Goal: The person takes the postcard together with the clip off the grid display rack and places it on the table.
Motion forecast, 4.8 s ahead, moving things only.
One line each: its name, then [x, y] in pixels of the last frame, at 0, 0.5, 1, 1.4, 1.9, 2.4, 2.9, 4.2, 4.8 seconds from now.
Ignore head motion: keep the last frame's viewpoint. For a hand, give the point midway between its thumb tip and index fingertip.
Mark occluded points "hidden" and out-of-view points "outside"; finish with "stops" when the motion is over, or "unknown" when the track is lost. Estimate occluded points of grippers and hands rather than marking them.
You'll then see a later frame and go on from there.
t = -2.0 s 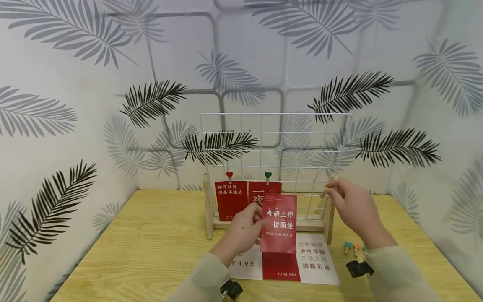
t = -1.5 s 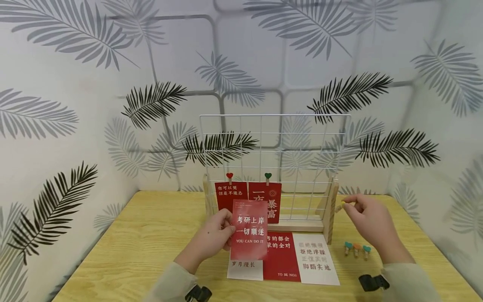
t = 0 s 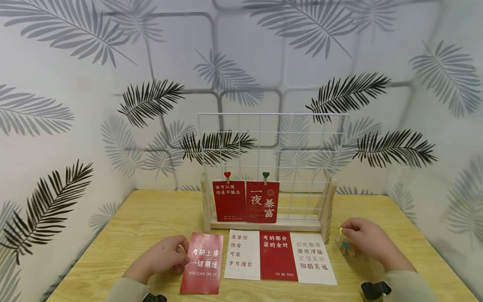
red postcard reading 考研上岸 / YOU CAN DO IT: [203, 262] [205, 264] [208, 264] [208, 264] [208, 266] [206, 267] [209, 270] stops
yellow heart clip: [340, 232] [338, 238] [335, 242] stops
left hand: [195, 248] [197, 249] [199, 249] [200, 249] [199, 249] [199, 249] [201, 238] [206, 219] [218, 212]
right hand: [334, 223] [332, 229] [329, 232] [330, 233] [330, 233] [328, 232] [329, 225] [323, 209] [307, 202]

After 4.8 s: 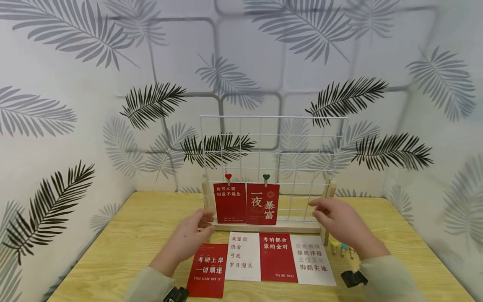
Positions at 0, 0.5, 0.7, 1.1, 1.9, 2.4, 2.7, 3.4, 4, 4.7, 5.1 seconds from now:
left hand: [219, 214] [238, 210] [246, 205] [250, 201] [250, 199] [252, 200] [251, 201] stops
right hand: [306, 204] [289, 197] [283, 191] [273, 182] [264, 177] [263, 176] [263, 176] [263, 175] [263, 176] stops

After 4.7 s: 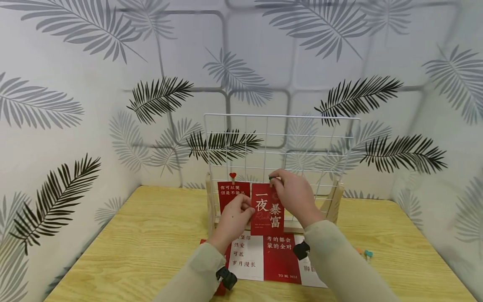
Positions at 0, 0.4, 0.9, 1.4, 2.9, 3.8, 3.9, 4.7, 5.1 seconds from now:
red postcard reading 一夜暴富: [267, 209] [267, 210] [265, 213] [256, 218] [219, 224] [189, 221] [187, 222] [185, 229] [184, 231]
dark green heart clip: [272, 180] [273, 180] [277, 181] [286, 187] [319, 204] [345, 218] [349, 220] [368, 235] [375, 243]
left hand: [254, 201] [254, 201] [252, 204] [244, 207] [209, 213] [181, 211] [180, 211] [179, 216] [179, 218]
right hand: [270, 176] [271, 177] [275, 178] [284, 183] [314, 196] [337, 210] [341, 211] [358, 227] [366, 234]

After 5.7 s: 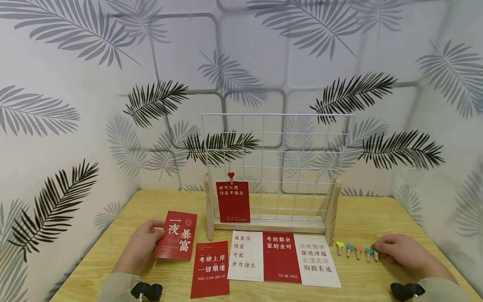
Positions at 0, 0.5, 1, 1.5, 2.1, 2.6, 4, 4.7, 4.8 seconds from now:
red postcard reading 一夜暴富: [177, 235] [180, 242] [180, 243] [181, 243] [173, 250] stops
left hand: [172, 221] [175, 226] [176, 228] [176, 227] [179, 222] [183, 216] [199, 214] [214, 212] [215, 211]
right hand: [366, 239] [364, 238] [363, 239] [363, 239] [362, 231] [359, 221] [319, 225] [302, 216] [300, 213]

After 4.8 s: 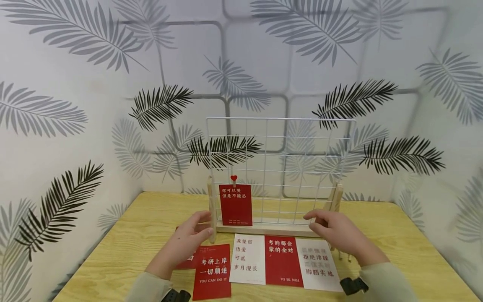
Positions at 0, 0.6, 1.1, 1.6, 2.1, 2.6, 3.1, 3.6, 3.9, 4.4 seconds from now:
left hand: [217, 213] [227, 205] [230, 204] [229, 201] [230, 203] [227, 203] [226, 203] [225, 205] [224, 205] [220, 206]
right hand: [301, 216] [278, 209] [255, 195] [239, 179] stops

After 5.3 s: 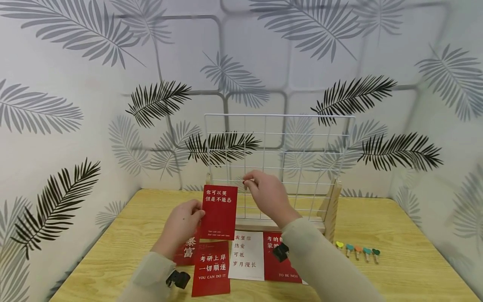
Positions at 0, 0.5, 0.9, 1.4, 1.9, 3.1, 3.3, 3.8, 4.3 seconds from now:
red postcard reading 你可以哭 但是不能怂: [218, 212] [202, 214] [189, 217] [172, 219] [162, 223] [151, 234] [151, 235] stops
red heart clip: [246, 183] [254, 186] [259, 191] [275, 200] [298, 207] [372, 225] [374, 228] [380, 237] [386, 252]
left hand: [209, 207] [194, 208] [182, 210] [166, 212] [158, 214] [149, 223] [149, 226] stops
right hand: [245, 178] [253, 181] [257, 186] [273, 194] [294, 200] [363, 214] [365, 216] [370, 226] [376, 241]

